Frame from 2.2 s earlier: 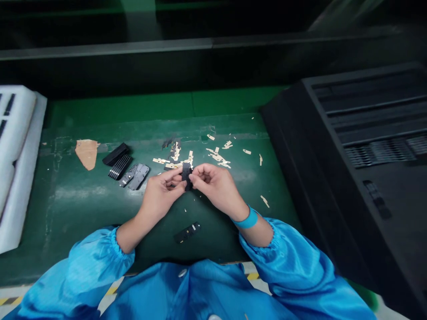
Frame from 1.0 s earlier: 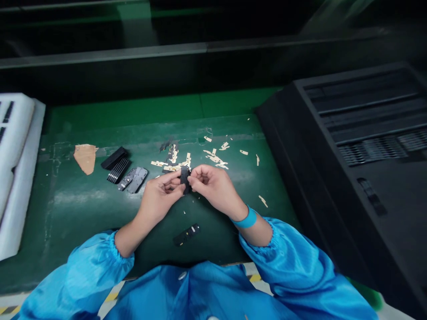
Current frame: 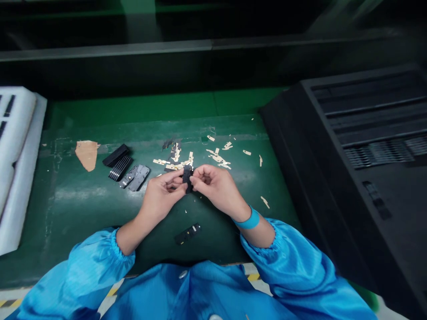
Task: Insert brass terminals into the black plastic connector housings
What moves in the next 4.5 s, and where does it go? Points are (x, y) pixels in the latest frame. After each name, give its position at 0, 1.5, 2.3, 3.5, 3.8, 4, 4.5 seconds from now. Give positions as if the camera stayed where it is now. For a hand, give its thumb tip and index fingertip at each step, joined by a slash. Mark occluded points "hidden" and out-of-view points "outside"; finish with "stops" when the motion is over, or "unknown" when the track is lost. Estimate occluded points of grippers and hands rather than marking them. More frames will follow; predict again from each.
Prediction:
left hand: (189, 188)/(187, 170) (186, 185)/(187, 170) (183, 181)/(184, 174) (182, 184)/(189, 175) (181, 187)/(190, 177) (182, 184)/(188, 176) (181, 173)/(178, 174)
right hand: (191, 179)/(194, 183) (188, 184)/(192, 189) (191, 183)/(184, 182) (192, 183)/(189, 186) (194, 183)/(189, 185) (193, 183)/(188, 177) (188, 182)/(192, 179)

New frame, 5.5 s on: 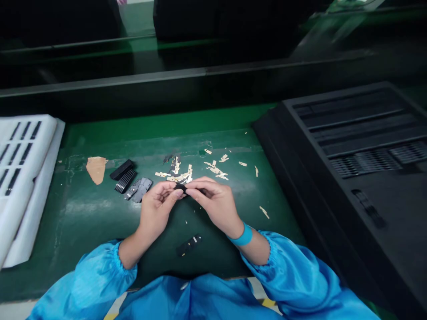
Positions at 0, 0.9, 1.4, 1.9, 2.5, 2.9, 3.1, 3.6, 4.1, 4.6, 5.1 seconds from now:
black plastic housing: (181, 188) (185, 188) (186, 193) (186, 188) (190, 188) (190, 189) (189, 190) (187, 187) stops
left hand: (183, 190)/(178, 187) (182, 190)/(177, 184) (183, 194)/(182, 179) (181, 186)/(179, 182) (190, 196)/(190, 189) (188, 195)/(189, 189) (187, 195)/(189, 190) (186, 193)/(187, 186) (186, 192)/(186, 187) (185, 193)/(186, 188) (189, 192)/(189, 186)
right hand: (188, 190)/(184, 188) (190, 191)/(182, 184) (190, 196)/(179, 188) (188, 195)/(190, 199) (186, 190)/(182, 184) stops

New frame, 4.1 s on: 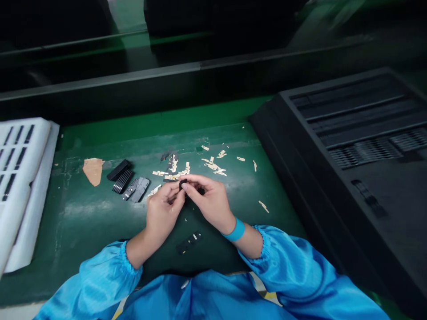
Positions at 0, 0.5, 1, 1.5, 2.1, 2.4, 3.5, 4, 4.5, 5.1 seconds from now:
black plastic housing: (185, 185) (187, 186) (184, 185) (184, 185) (184, 188) (185, 212) (195, 229) stops
small black and brass terminal strip: hidden hidden hidden hidden hidden hidden hidden hidden (174, 178) (181, 186)
left hand: (184, 191)/(183, 185) (183, 192)/(184, 186) (186, 191)/(186, 184) (187, 190)/(186, 184) (181, 194)/(181, 186) (181, 208)/(179, 200) (167, 187)/(169, 175) (167, 183)/(164, 164) (169, 179)/(171, 175) (182, 187)/(184, 190)
right hand: (184, 185)/(178, 179) (187, 187)/(180, 180) (185, 185)/(180, 180) (183, 184)/(180, 181) (186, 191)/(183, 183) (192, 221)/(187, 216) (178, 185)/(176, 182) (181, 177)/(178, 185) (184, 175)/(182, 185) (185, 180)/(185, 185)

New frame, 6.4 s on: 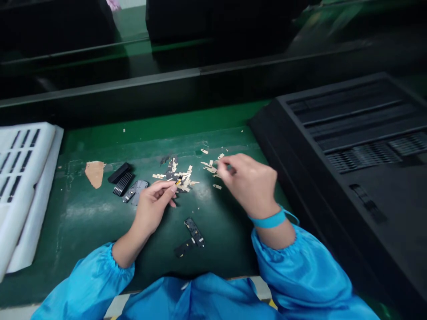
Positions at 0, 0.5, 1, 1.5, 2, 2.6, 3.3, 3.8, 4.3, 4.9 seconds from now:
small black and brass terminal strip: (177, 182) (180, 185) stops
right hand: (220, 164)/(219, 170) (184, 189)/(182, 192) (187, 190)/(185, 191) (187, 191)/(178, 189) (188, 189)/(181, 191) (190, 189)/(180, 189) (188, 191)/(179, 188) (191, 189)/(183, 191) (187, 190)/(179, 191) (188, 190)/(180, 189)

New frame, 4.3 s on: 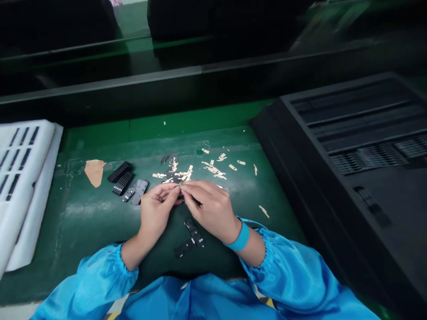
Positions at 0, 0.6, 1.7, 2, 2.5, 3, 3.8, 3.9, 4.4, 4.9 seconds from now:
black plastic housing: (139, 191) (139, 191) (139, 191) (139, 191) (137, 190) (136, 189) (187, 183) stops
small black and brass terminal strip: (180, 187) (183, 188) (177, 185) (186, 190) (198, 181) (197, 180) (192, 183) stops
left hand: (180, 189)/(179, 187) (181, 193)/(183, 190) (171, 193)/(175, 197) (177, 201)/(183, 200) (156, 197)/(152, 191) (125, 190)/(119, 189) (191, 193)/(190, 180) (190, 194)/(191, 181) stops
right hand: (188, 191)/(180, 191) (189, 191)/(181, 190) (235, 164)/(230, 159) (185, 191)/(188, 200) (195, 183)/(198, 193) (193, 182)/(198, 190) (191, 185)/(193, 190) stops

